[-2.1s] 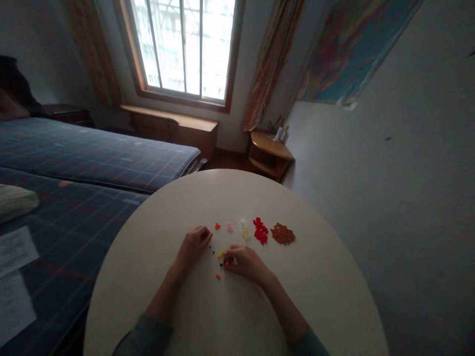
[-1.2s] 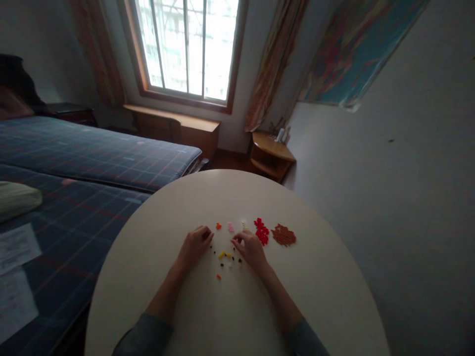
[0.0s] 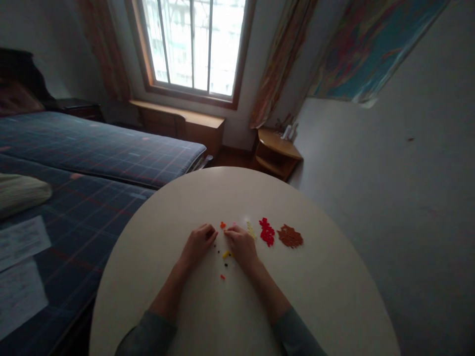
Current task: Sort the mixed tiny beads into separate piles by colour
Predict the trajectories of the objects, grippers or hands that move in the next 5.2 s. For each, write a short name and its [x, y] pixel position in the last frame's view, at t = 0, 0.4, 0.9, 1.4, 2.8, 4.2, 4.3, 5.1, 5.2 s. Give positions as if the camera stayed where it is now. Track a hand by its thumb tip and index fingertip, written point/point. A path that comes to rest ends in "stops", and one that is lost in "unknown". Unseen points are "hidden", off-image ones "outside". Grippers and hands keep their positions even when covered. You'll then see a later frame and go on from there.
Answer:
orange bead: [223, 277] [223, 277] [223, 277] [222, 278] [224, 230] hidden hidden hidden hidden
left hand: [216, 233]/[214, 239] [216, 233]/[214, 239] [216, 233]/[214, 239] [216, 233]/[214, 239] [216, 233]/[214, 239] [220, 239]/[218, 243] [221, 244]/[220, 246] [213, 246]/[219, 245] [214, 246]/[219, 247]
right hand: [228, 235]/[222, 236] [228, 235]/[222, 234] [230, 235]/[222, 232] [224, 276]/[222, 274] [226, 237]/[224, 238] [252, 250]/[243, 246] [253, 252]/[244, 248] [249, 256]/[243, 254] [249, 255]/[243, 254]

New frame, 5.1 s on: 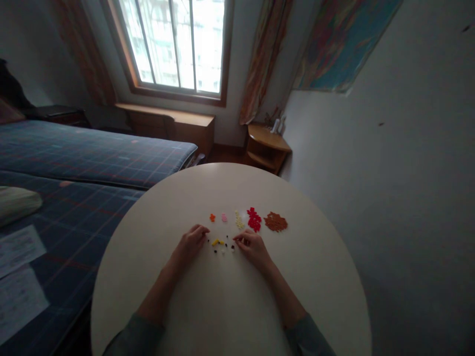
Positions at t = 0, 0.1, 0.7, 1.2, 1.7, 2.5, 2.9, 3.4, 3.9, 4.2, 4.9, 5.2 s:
black bead: [209, 233] [209, 234] [200, 221] [203, 218] [204, 219] [204, 219] [204, 219] hidden hidden hidden hidden hidden
black bead: [227, 236] [227, 236] [227, 236] [227, 236] [228, 236] [220, 229] [206, 221] [204, 220] [205, 220] [204, 219] hidden hidden
left hand: [204, 236]/[209, 235] [204, 236]/[209, 236] [197, 223]/[203, 217] [201, 219]/[206, 213] [199, 217]/[199, 211] [197, 213]/[195, 209] [198, 212]/[196, 212] stops
right hand: [238, 242]/[233, 241] [238, 241]/[233, 240] [237, 242]/[232, 241] [236, 239]/[232, 236] [231, 236]/[228, 235] [223, 230]/[220, 231] [209, 221]/[207, 222] [207, 220]/[206, 220] [207, 223]/[205, 226] [212, 224]/[207, 223] [214, 240]/[210, 242] [212, 238]/[209, 240]

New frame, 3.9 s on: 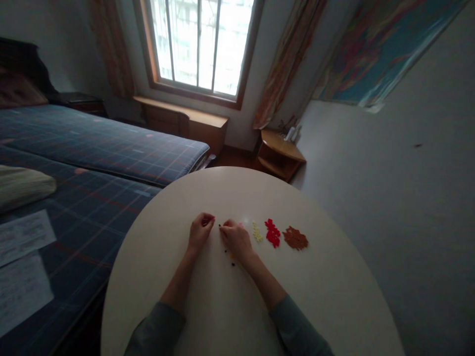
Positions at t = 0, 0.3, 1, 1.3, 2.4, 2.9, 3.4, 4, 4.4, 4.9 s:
black bead: [226, 251] [226, 251] [226, 251] [225, 250] [221, 231] [220, 229] [220, 227] hidden hidden hidden
black bead: [233, 264] [233, 264] [233, 264] [233, 264] [233, 264] [233, 264] [233, 264] [233, 264] [233, 263] [229, 255]
left hand: [216, 218]/[213, 219] [215, 219]/[213, 219] [216, 220]/[213, 220] [216, 220]/[213, 220] [216, 219]/[214, 220] [216, 219]/[214, 219] [216, 219]/[214, 219] [220, 225]/[218, 225] [229, 265]/[233, 266] [227, 252]/[228, 255]
right hand: [222, 231]/[220, 233] [228, 233]/[222, 231] [229, 251]/[225, 252] [228, 248]/[225, 250] [226, 234]/[222, 235] [224, 233]/[221, 236] [241, 240]/[236, 236] [253, 257]/[250, 255] [251, 253]/[248, 254] [249, 255]/[246, 256]

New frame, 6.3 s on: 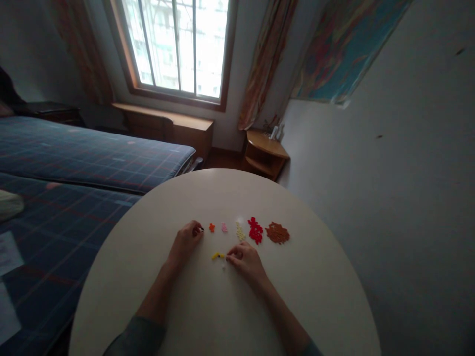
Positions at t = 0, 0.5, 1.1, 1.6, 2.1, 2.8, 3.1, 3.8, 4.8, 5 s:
black bead: [227, 257] [227, 257] [207, 234] [205, 233] [203, 231] hidden hidden hidden hidden hidden
black bead: [219, 255] [219, 255] hidden hidden hidden [221, 254] [220, 254] [222, 254] [206, 232] [205, 233]
right hand: [229, 256]/[227, 256] [230, 256]/[229, 258] [209, 233]/[209, 234] [210, 238]/[207, 241] [207, 236]/[204, 239] [223, 252]/[222, 251] [221, 257]/[221, 255] [224, 254]/[221, 254] [207, 235]/[207, 236] [207, 235]/[206, 236]

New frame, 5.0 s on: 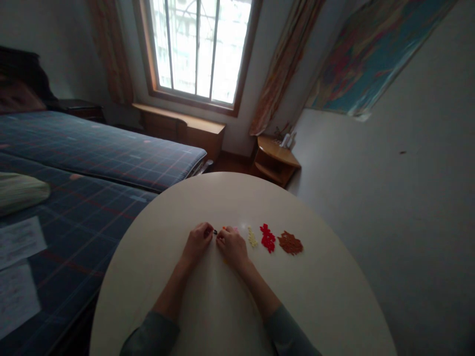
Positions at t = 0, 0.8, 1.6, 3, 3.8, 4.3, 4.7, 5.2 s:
yellow bead: hidden hidden hidden [233, 264] [233, 264] [233, 264] [233, 263] [215, 244]
left hand: [210, 233]/[213, 234] [205, 224]/[204, 220] [205, 225]/[205, 221] [217, 249]/[218, 250] [214, 243]/[211, 246] [230, 261]/[232, 259] [232, 262]/[234, 263] [214, 246]/[213, 246]
right hand: [219, 238]/[218, 239] [220, 246]/[215, 242] [223, 241]/[217, 236] [272, 264]/[266, 261] stops

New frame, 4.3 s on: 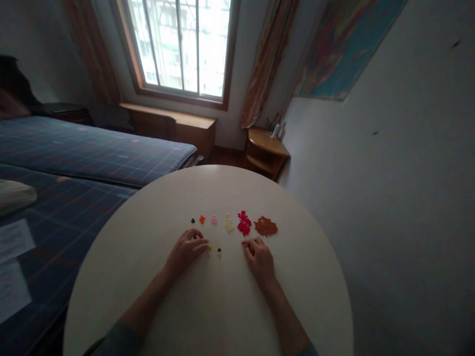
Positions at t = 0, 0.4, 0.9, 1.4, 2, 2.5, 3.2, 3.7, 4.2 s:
yellow bead: [209, 247] [209, 247] [192, 231] [192, 232] [191, 231] [191, 230] [191, 230] [191, 230] hidden
left hand: [206, 246]/[209, 244] [207, 246]/[210, 247] [191, 233]/[191, 233] [192, 235]/[192, 236] [192, 234]/[193, 235] [210, 245]/[214, 243] [218, 255]/[218, 251] [213, 247]/[213, 249] unknown
right hand: [247, 246]/[242, 244] [248, 246]/[242, 244] [248, 246]/[242, 244] [248, 246]/[242, 244] [247, 246]/[242, 244] [247, 246]/[241, 244] [239, 250]/[233, 248] stops

